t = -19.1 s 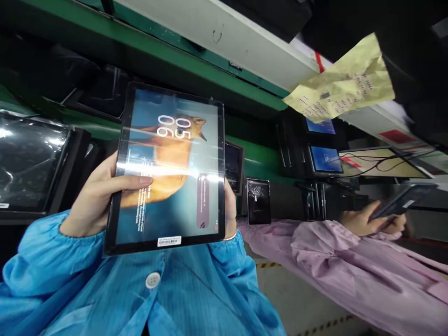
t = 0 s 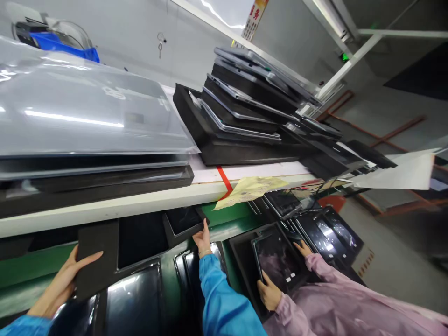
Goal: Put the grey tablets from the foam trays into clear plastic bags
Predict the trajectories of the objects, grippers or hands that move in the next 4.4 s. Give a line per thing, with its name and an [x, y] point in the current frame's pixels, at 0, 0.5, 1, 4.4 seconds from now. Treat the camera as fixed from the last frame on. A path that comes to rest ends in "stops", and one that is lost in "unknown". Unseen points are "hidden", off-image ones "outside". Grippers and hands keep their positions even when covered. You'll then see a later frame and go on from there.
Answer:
black foam tray: [130, 247] [108, 298] outside hidden
large silver tablet in plastic film: [142, 239] [119, 285] outside hidden
small dark grey tablet in plastic film: [183, 219] [172, 256] [153, 320] hidden

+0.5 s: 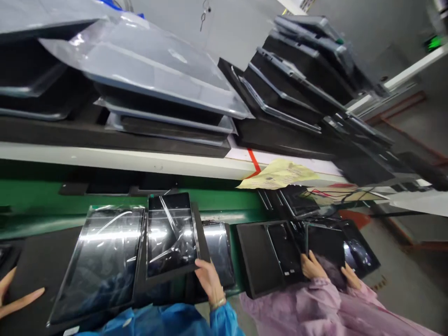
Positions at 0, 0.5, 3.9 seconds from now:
black foam tray: [135, 237] [110, 282] outside
large silver tablet in plastic film: [144, 230] [119, 270] outside
small dark grey tablet in plastic film: [187, 221] [170, 256] hidden

